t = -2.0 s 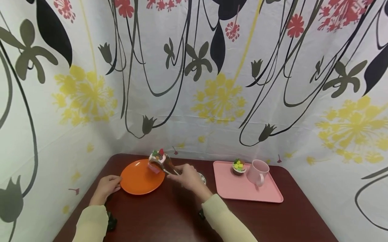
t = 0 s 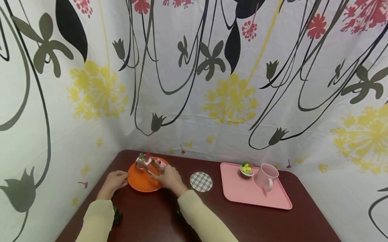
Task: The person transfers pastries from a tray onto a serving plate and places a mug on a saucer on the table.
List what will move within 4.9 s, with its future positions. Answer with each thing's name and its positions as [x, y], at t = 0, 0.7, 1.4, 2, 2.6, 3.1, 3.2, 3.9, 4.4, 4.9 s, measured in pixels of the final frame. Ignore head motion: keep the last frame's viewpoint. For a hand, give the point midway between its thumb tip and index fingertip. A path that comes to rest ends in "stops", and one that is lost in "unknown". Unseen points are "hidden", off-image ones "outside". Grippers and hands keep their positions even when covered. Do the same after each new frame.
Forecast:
metal serving tongs: [153, 171] [152, 172] [154, 173] [155, 172] [159, 172] [167, 173] [170, 174] [184, 178] [192, 180] [200, 183]
right hand: [157, 177] [157, 176] [157, 180] [160, 181] [164, 178] [171, 178] [173, 179] [187, 182] [196, 184] [203, 186]

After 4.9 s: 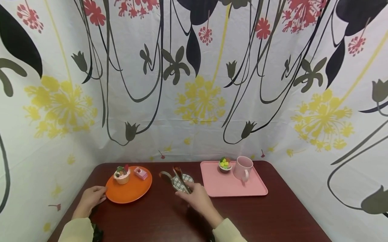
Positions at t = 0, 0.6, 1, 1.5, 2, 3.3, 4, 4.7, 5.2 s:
metal serving tongs: [178, 185] [185, 187] [195, 187] [206, 188] [216, 190] [233, 185] [233, 180] [233, 176] [232, 174]
right hand: [182, 187] [189, 190] [196, 192] [209, 192] [218, 195] [237, 193] [237, 190] [236, 185] [236, 183]

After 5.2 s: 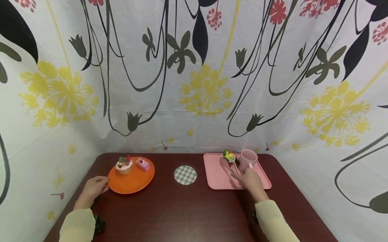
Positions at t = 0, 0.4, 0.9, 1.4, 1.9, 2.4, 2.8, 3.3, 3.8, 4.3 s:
metal serving tongs: [236, 169] [235, 168] [234, 166] [234, 166] [233, 165] [233, 164] [233, 164] [233, 163] [232, 163] [229, 162]

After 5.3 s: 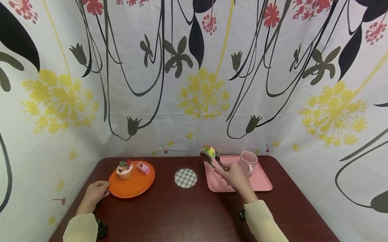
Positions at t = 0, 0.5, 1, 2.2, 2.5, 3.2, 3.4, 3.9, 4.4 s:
metal serving tongs: [217, 163] [209, 162] [197, 165] [173, 171] [166, 175] [155, 180] [153, 180] [150, 181] [149, 182]
yellow and green fruit tart: [209, 153] [201, 151] [188, 155] [163, 161] [156, 164] [145, 170] [143, 171] [140, 174] [138, 175]
right hand: [221, 173] [213, 172] [200, 173] [176, 176] [169, 180] [159, 185] [157, 186] [154, 187] [154, 188]

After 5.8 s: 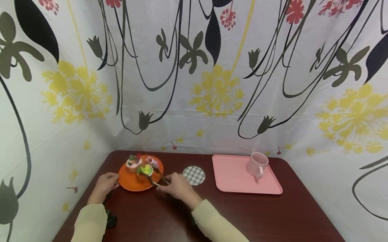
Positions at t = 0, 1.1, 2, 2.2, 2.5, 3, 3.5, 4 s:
metal serving tongs: [158, 179] [170, 181] [189, 182] [194, 182] [198, 183] [210, 184] [224, 186] [236, 191]
right hand: [164, 186] [174, 186] [194, 185] [198, 186] [204, 188] [214, 189] [227, 191] [239, 199]

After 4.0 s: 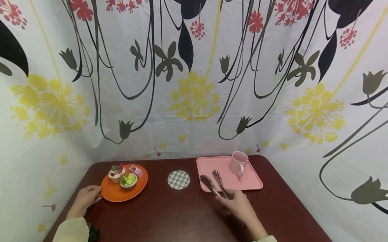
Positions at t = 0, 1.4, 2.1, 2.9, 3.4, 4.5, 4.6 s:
metal serving tongs: [218, 189] [251, 201] [257, 201] stops
right hand: [221, 196] [251, 204] [259, 202] [261, 205] stops

